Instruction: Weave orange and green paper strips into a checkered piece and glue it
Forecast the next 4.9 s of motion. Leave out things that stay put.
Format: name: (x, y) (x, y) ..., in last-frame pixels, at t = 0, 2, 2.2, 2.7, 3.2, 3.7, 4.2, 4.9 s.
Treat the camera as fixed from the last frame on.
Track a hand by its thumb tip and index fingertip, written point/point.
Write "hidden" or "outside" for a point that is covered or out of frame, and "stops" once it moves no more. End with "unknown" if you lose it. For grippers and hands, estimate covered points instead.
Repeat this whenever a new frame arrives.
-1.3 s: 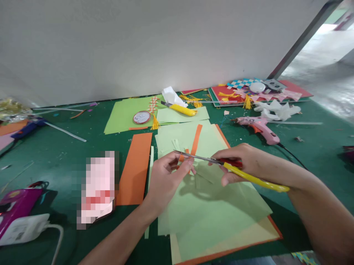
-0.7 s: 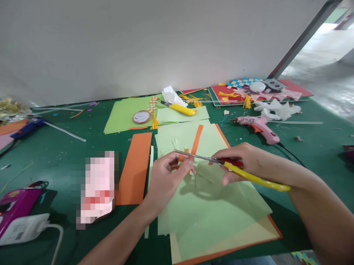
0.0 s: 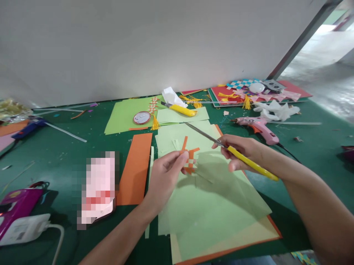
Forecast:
scissors with red and yellow handles: (231, 149) (220, 149) (222, 144) stops
small orange and green woven piece: (189, 162) (182, 149) (192, 151) (205, 144) (206, 147) (206, 146) (208, 146) (207, 151)
orange paper strip offcuts: (189, 170) (189, 170) (189, 170) (186, 150) (188, 169) (195, 178) (170, 204) hidden
pale green paper strip offcuts: (200, 177) (200, 177) (200, 177) (201, 178) (193, 185) (206, 206) outside outside
left hand: (187, 154)/(191, 163) (180, 151)/(187, 148) (185, 155)/(191, 153) (205, 186)/(197, 159) (203, 169)/(187, 142) (200, 188)/(197, 164) (207, 247)/(201, 232) unknown
right hand: (221, 167)/(217, 151) (219, 158)/(211, 136) (197, 154)/(192, 147) (205, 144)/(201, 146) (205, 146)/(202, 148) (206, 146)/(203, 149) (206, 146)/(203, 149) (204, 149)/(200, 152)

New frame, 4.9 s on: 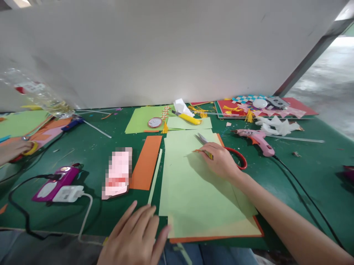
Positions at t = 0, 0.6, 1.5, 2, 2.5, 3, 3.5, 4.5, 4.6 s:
small orange and green woven piece: (205, 153) (193, 159) hidden hidden hidden (176, 135) (176, 135) hidden hidden
orange paper rectangle: (147, 162) (150, 149) (189, 152) (219, 136) (219, 138) (215, 135) (188, 140) (174, 148) (175, 149)
pale green paper strip offcuts: (167, 228) (148, 223) stops
right hand: (202, 152)/(200, 154) (200, 158)/(192, 157) (201, 148)/(204, 159) (225, 131)/(224, 135) (224, 132)/(223, 136) (224, 134)/(225, 140) (198, 157)/(192, 154) (191, 169)/(197, 181) (191, 172)/(197, 183)

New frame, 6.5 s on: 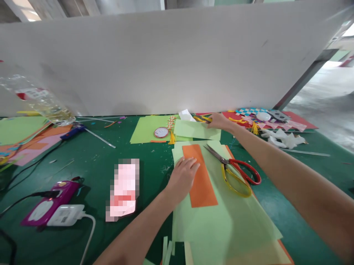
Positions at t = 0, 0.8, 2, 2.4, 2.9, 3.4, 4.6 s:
scissors with red and yellow handles: (232, 165) (232, 166) (204, 127) (186, 126) (190, 126) stops
orange paper rectangle: (199, 175) (194, 181) (194, 181) (194, 181) (194, 181) (194, 181) (208, 185)
yellow utility knife: (209, 120) (243, 167) (210, 123) (216, 132) (229, 149) (239, 156) (240, 155)
pale green paper rectangle: (197, 130) (189, 150) (196, 164) (204, 171) (207, 163) (222, 170) (229, 168)
left hand: (191, 172)/(201, 165) (178, 147)/(174, 145) (189, 156)/(186, 152) (198, 162)/(195, 155) (201, 160)/(195, 151) (205, 165)/(202, 159) (195, 173)/(201, 170)
right hand: (204, 125)/(206, 123) (238, 171)/(237, 169) (207, 133)/(207, 123) (190, 128)/(191, 121) (215, 152)/(217, 151) (223, 164)/(239, 169) (230, 162)/(228, 159)

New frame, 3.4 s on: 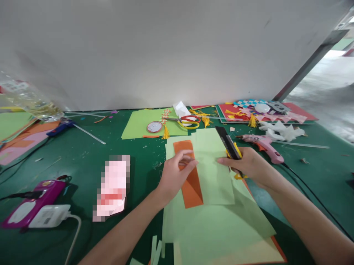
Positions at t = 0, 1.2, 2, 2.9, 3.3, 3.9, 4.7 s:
orange paper rectangle: (189, 173) (201, 182) (205, 186) (228, 170) (215, 174) (205, 170) (198, 169)
yellow utility knife: (232, 151) (234, 151) (218, 161) (238, 150) (223, 154) (226, 154) (240, 158)
left hand: (197, 161)/(194, 155) (187, 170)/(193, 166) (194, 179)/(202, 175) (215, 189)/(212, 172) (214, 187)/(210, 173) (221, 204)/(216, 179) (209, 190)/(208, 174)
right hand: (217, 160)/(233, 164) (224, 157)/(222, 154) (212, 172)/(206, 155) (232, 157)/(228, 142) (222, 160)/(216, 145) (224, 157)/(219, 152) (233, 159)/(226, 151)

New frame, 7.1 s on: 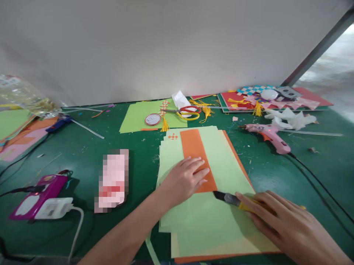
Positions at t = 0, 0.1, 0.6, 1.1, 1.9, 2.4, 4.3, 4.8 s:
orange paper rectangle: (196, 160) (197, 159) (197, 159) (197, 159) (197, 158) (197, 158) (199, 172) (199, 172)
yellow utility knife: (244, 204) (244, 204) (239, 210) (234, 208) (231, 190) (229, 181) (246, 183) (257, 212)
left hand: (205, 180)/(208, 171) (204, 180)/(209, 173) (208, 184)/(212, 175) (208, 183)/(212, 175) (207, 183)/(213, 174) (206, 181)/(213, 174) (215, 193)/(211, 169) (216, 194)/(212, 170)
right hand: (255, 217)/(238, 196) (255, 216)/(238, 196) (257, 225)/(237, 205) (249, 221)/(231, 202) unknown

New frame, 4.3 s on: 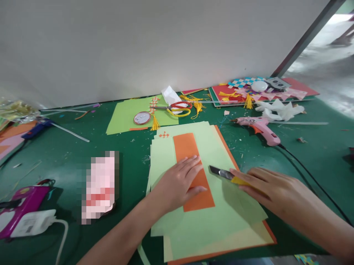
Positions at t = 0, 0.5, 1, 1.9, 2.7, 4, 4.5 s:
orange paper rectangle: (192, 171) (193, 171) (193, 170) (193, 171) hidden (196, 183) (195, 183)
yellow utility knife: (238, 180) (249, 209) (246, 209) (222, 177) (218, 173) (219, 173) (214, 164)
left hand: (207, 193)/(203, 167) (208, 194)/(204, 168) (208, 194)/(203, 168) (200, 181)/(203, 169) unknown
right hand: (248, 189)/(232, 176) (260, 211)/(239, 206) (259, 211)/(236, 202) (225, 181)/(217, 169) (222, 175)/(216, 164) (224, 177)/(217, 166) (218, 167)/(212, 156)

